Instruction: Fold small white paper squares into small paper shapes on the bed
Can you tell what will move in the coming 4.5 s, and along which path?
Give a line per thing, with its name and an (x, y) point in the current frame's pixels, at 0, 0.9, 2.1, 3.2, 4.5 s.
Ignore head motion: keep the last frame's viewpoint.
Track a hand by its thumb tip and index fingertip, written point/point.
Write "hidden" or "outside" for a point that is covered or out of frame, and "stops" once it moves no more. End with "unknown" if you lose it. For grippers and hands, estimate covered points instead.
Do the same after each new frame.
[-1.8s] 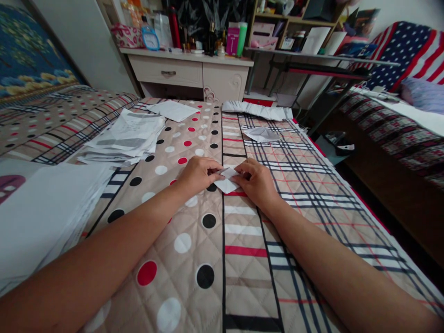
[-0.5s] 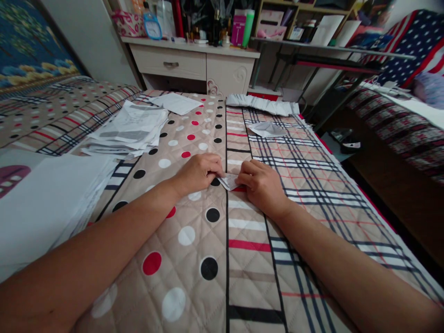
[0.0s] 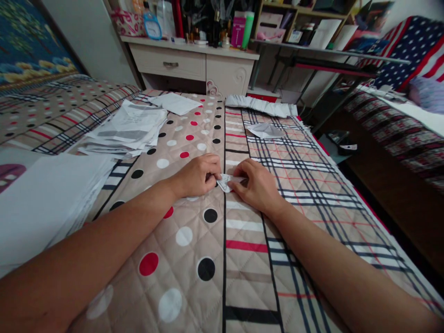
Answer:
small white folded paper: (225, 182) (227, 168) (225, 172) (227, 169) (234, 164)
left hand: (213, 176)/(220, 183) (229, 165)/(224, 161) (222, 170)/(220, 163) (231, 165)/(226, 164) (229, 167)/(229, 168)
right hand: (233, 183)/(235, 177) (235, 169)/(235, 176) (235, 171)/(235, 177) (237, 168)/(238, 169) (250, 153)/(244, 170)

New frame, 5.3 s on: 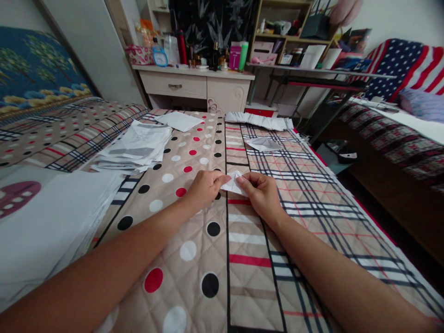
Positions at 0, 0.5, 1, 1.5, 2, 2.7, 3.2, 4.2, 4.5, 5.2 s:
left hand: (232, 176)/(221, 190) (236, 180)/(235, 164) (234, 176)/(232, 166) (224, 184)/(234, 162) (229, 190)/(238, 181) (238, 187)/(229, 188) (238, 188)/(235, 179) (238, 182)/(234, 179) (235, 178)/(229, 183) (234, 174)/(227, 184)
right hand: (237, 177)/(239, 187) (243, 172)/(245, 171) (232, 179)/(234, 185) (240, 180)/(239, 187) (241, 180)/(241, 187) (240, 177)/(237, 178) (235, 182)/(239, 185) (240, 173)/(243, 179) (237, 175)/(241, 181) (232, 178)/(234, 190)

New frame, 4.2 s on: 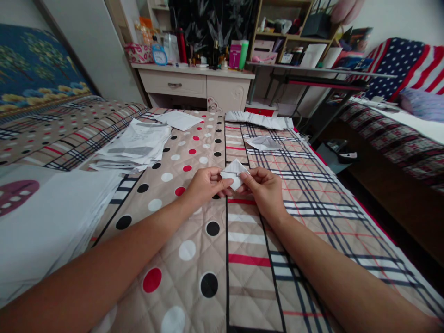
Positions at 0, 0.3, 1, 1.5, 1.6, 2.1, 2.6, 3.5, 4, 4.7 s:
small white folded paper: (234, 174) (233, 176) (228, 182) (244, 177) (254, 172) (238, 177) (233, 180) (230, 191) (235, 183) (237, 181)
left hand: (238, 181)/(234, 178) (235, 178)/(229, 183) (234, 174)/(227, 183) (214, 160)/(206, 180) (203, 155)/(199, 175) (233, 179)/(234, 179) (236, 173)/(233, 179) (234, 177)/(229, 185) (231, 182)/(231, 171) (232, 181)/(230, 176)
right hand: (240, 173)/(243, 178) (236, 175)/(241, 180) (232, 178)/(234, 189) (252, 172)/(255, 189) (259, 170)/(261, 184) (247, 169)/(248, 189) (237, 180)/(245, 189) (230, 184)/(240, 196) (237, 177)/(240, 186) (245, 175)/(243, 182)

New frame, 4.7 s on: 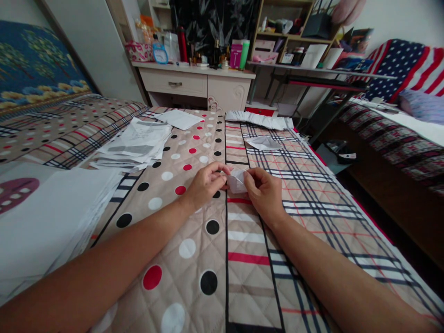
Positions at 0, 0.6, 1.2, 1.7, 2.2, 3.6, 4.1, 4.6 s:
small white folded paper: (237, 180) (237, 176) (226, 177) (230, 175) (238, 171) (236, 183) (237, 175) (236, 178)
left hand: (232, 180)/(230, 175) (237, 190)/(238, 176) (229, 167)/(232, 169) (228, 165)/(231, 171) (237, 175)/(238, 166) (219, 179)/(226, 181) (229, 186)/(226, 181) (232, 185)/(233, 184)
right hand: (245, 175)/(243, 181) (248, 172)/(246, 177) (243, 173)/(239, 161) (230, 184)/(234, 175) (232, 179)/(233, 177) (252, 175)/(244, 173) (251, 175)/(249, 173) (248, 180)/(245, 170)

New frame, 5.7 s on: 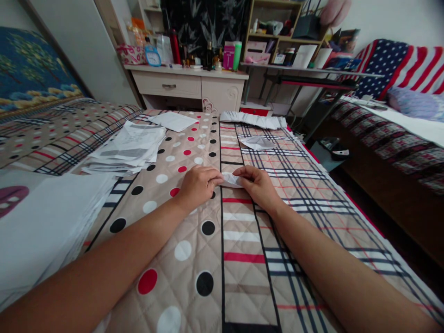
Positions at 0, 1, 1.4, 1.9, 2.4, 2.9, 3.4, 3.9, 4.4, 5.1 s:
small white folded paper: (231, 179) (228, 176) (227, 182) (226, 182) (225, 181) (217, 183) (223, 184) (225, 183) (216, 183) (226, 181)
left hand: (222, 180)/(223, 181) (223, 178)/(223, 175) (223, 181)/(223, 181) (220, 179)/(210, 183) (218, 179)/(221, 176) (237, 201)/(236, 193) (232, 207)/(214, 200) (233, 205)/(216, 203) (250, 216)/(241, 183) (222, 190)/(217, 184)
right hand: (239, 180)/(232, 176) (236, 179)/(237, 179) (232, 179)/(233, 177) (236, 178)/(240, 176) (228, 178)/(227, 177) (242, 174)/(241, 171) (241, 173)/(239, 171) (246, 171)/(244, 171) (245, 173)/(245, 171) (232, 179)/(239, 177)

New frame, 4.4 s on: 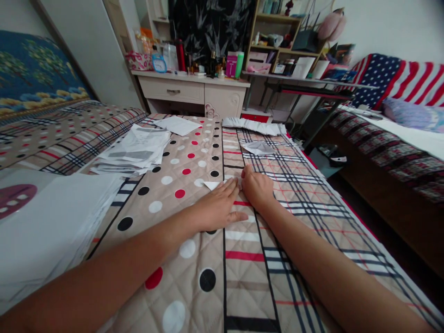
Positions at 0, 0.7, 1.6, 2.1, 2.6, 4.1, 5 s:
small white folded paper: (218, 185) (228, 184) (229, 158) (228, 160) (226, 152) (226, 157) (221, 155)
left hand: (250, 218)/(242, 186) (224, 192)/(219, 187) (227, 153)/(220, 153) (210, 145)/(217, 160) (212, 142)/(216, 153) (216, 158)/(220, 158) (205, 144)/(217, 151)
right hand: (246, 177)/(246, 175) (234, 181)/(240, 180) (231, 154)/(233, 160) (246, 149)/(240, 168) (240, 153)/(235, 153) (240, 153)/(238, 158) (234, 156)/(234, 154)

